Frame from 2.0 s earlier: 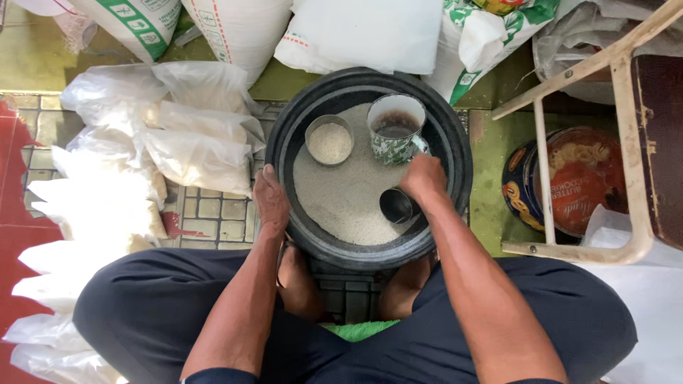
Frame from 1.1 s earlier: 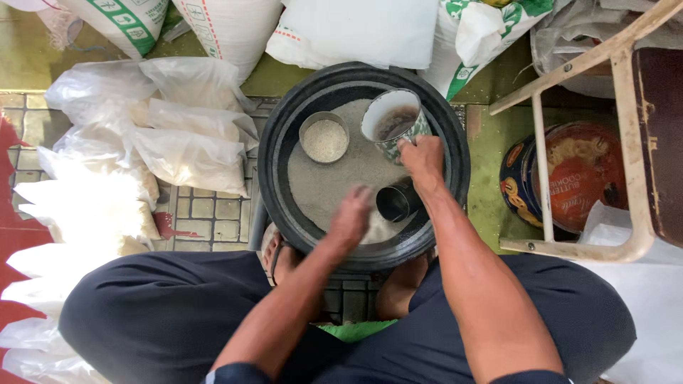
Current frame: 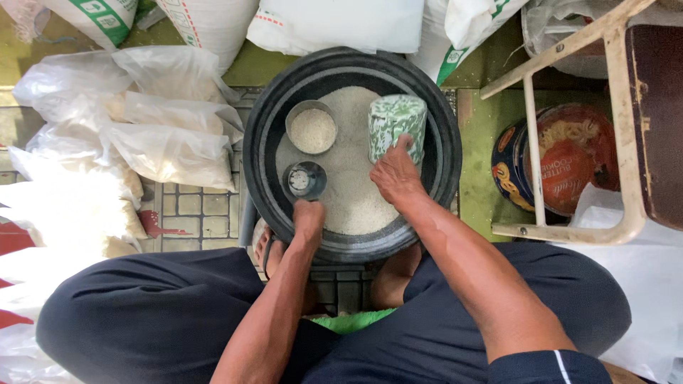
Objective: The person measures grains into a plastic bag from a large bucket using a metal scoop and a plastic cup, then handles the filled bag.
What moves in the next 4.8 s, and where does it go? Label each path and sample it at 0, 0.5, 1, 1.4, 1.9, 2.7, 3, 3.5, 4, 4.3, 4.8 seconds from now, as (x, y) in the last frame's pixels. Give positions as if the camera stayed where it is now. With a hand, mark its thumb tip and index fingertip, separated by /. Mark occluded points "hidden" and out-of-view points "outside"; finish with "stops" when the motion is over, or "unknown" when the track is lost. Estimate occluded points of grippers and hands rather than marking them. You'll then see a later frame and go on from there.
green and white patterned mug: (397, 128) (379, 188) (377, 190) (387, 164) (401, 148) (399, 148) (405, 141) (406, 137) (406, 136) (415, 130) (413, 131)
narrow dark metal measuring cup: (305, 180) (309, 176) (309, 176) (312, 173) (331, 185) (351, 188) stops
left hand: (312, 212)/(310, 219) (347, 206)/(349, 208) (367, 197)/(359, 186) (301, 183)/(294, 176) (327, 196)/(324, 195) (297, 180)/(299, 181) (259, 180)/(241, 178) (260, 184)/(244, 186) stops
right hand: (382, 172)/(394, 175) (371, 205)/(375, 206) (385, 192)/(394, 192) (409, 171)/(416, 171) (420, 154)/(432, 159) (415, 157)/(428, 159) (419, 147)/(436, 151) (420, 146)/(436, 153) (416, 150)/(430, 153) (422, 144)/(440, 150) (419, 150)/(436, 157)

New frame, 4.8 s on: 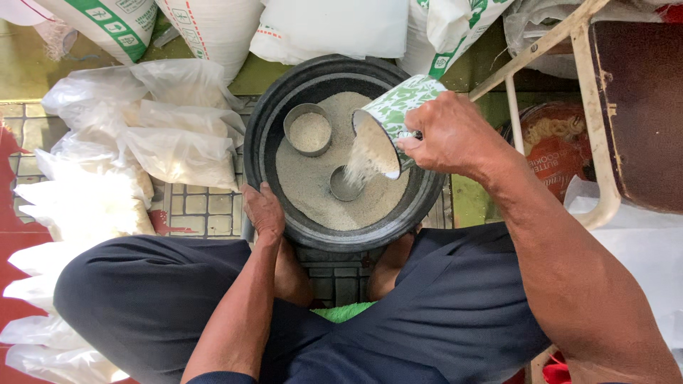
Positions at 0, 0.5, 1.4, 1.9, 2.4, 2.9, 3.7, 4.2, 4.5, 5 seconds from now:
green and white patterned mug: (397, 123) (393, 122) (394, 118) (393, 118) (404, 108) (401, 110) (392, 112) (403, 99) (395, 98) (395, 98)
right hand: (402, 138)/(418, 145) (395, 135)/(415, 148) (393, 137)/(417, 150) (392, 143)/(412, 149) (402, 142)/(423, 146) (401, 147)/(419, 149) (392, 146)/(403, 151) (399, 144)/(417, 142) (394, 148)/(414, 147) (393, 148)/(410, 144)

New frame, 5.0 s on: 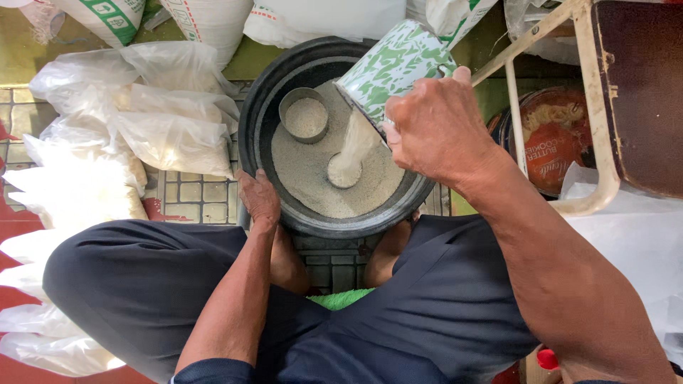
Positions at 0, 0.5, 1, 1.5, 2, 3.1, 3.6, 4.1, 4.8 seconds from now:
green and white patterned mug: (393, 77) (391, 77) (394, 93) (390, 115) (380, 108) stops
gray leveling pipe: (241, 217) (241, 217) (241, 217) hidden hidden (346, 171) (347, 180) (350, 156) (340, 151)
left hand: (259, 171)/(245, 173) (259, 171)/(245, 171) (283, 163)/(260, 152) (238, 187)/(236, 187) (252, 209)/(241, 208) (312, 188)/(315, 169) (327, 187)/(325, 176) (322, 166)/(320, 152) (307, 160)/(308, 152)
right hand: (391, 129)/(407, 125) (398, 142)/(408, 127) (410, 100)/(423, 108) (399, 121)/(404, 127) (386, 124)/(381, 130) (366, 187)/(364, 174) (368, 192)/(375, 183) (369, 167)/(388, 160) (365, 165)/(371, 170)

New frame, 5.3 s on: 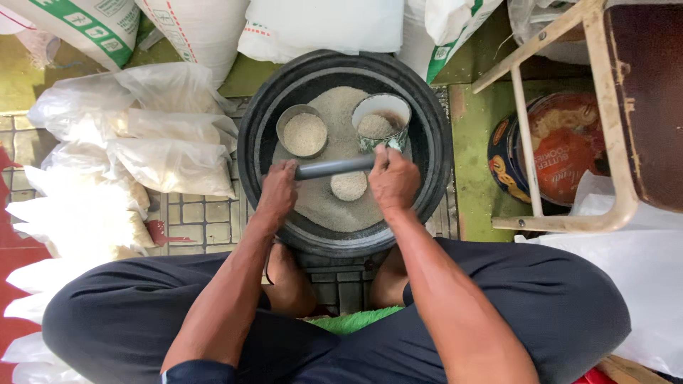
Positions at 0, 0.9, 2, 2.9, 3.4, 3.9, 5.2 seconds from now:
narrow dark metal measuring cup: (348, 185) (341, 185) (327, 170) (355, 135) (337, 105) (344, 85) (326, 71)
gray leveling pipe: (334, 167) (250, 210) (223, 232) stops
left hand: (301, 181)/(298, 164) (266, 223)/(260, 231) (305, 162)/(318, 155) (284, 163)/(287, 164) (246, 174)/(257, 182) (250, 171)/(258, 184) (252, 171)/(255, 182)
right hand: (378, 146)/(382, 166) (326, 204)/(350, 163) (315, 204)/(336, 143) (358, 139)/(380, 127) (336, 108)/(369, 90) (330, 78)/(365, 59) (324, 72)/(353, 44)

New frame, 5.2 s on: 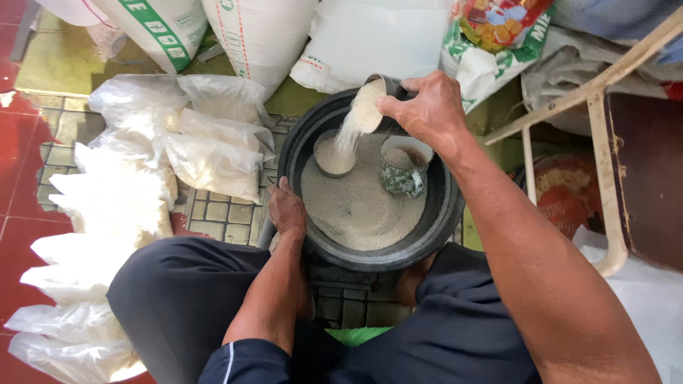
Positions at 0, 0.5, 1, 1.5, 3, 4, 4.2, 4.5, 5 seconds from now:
narrow dark metal measuring cup: (379, 103) (387, 95) (388, 90) (383, 85) (398, 72) (386, 65) (378, 61) (382, 56) (384, 58)
right hand: (381, 103)/(404, 86) (384, 95)/(407, 78) (382, 91)/(405, 84) (366, 91)/(393, 72) (376, 88)/(402, 65) (366, 86)/(388, 72) (355, 84)/(381, 66) (360, 79)/(385, 62) (364, 84)/(386, 66)

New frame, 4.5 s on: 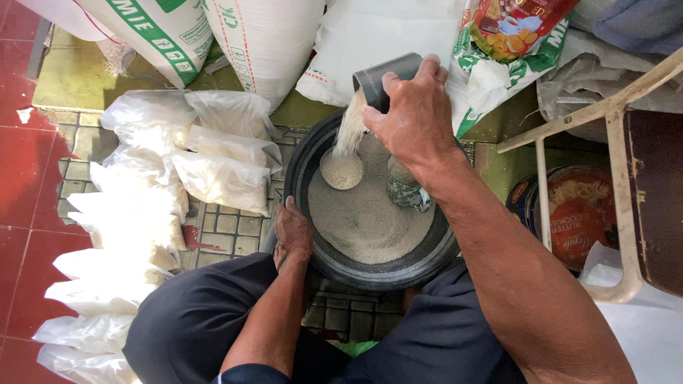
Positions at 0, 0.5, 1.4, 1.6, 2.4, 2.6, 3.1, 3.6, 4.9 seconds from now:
narrow dark metal measuring cup: (386, 84) (388, 88) (384, 78) (377, 77) (379, 82) (382, 76) (369, 75) (374, 90) (372, 81)
left hand: (290, 200)/(289, 209) (290, 200)/(289, 209) (289, 200)/(289, 209) (289, 200)/(290, 209) (289, 200)/(287, 206) (289, 200)/(290, 207) (288, 200)/(290, 207) (288, 201)/(290, 202) (258, 233)/(254, 229)
right hand: (364, 109)/(390, 90) (368, 114)/(390, 96) (363, 110)/(387, 84) (359, 111)/(383, 83) (359, 119)/(385, 90) (360, 116)/(386, 82) (349, 119)/(376, 79) (354, 132)/(382, 99) (358, 129)/(380, 86)

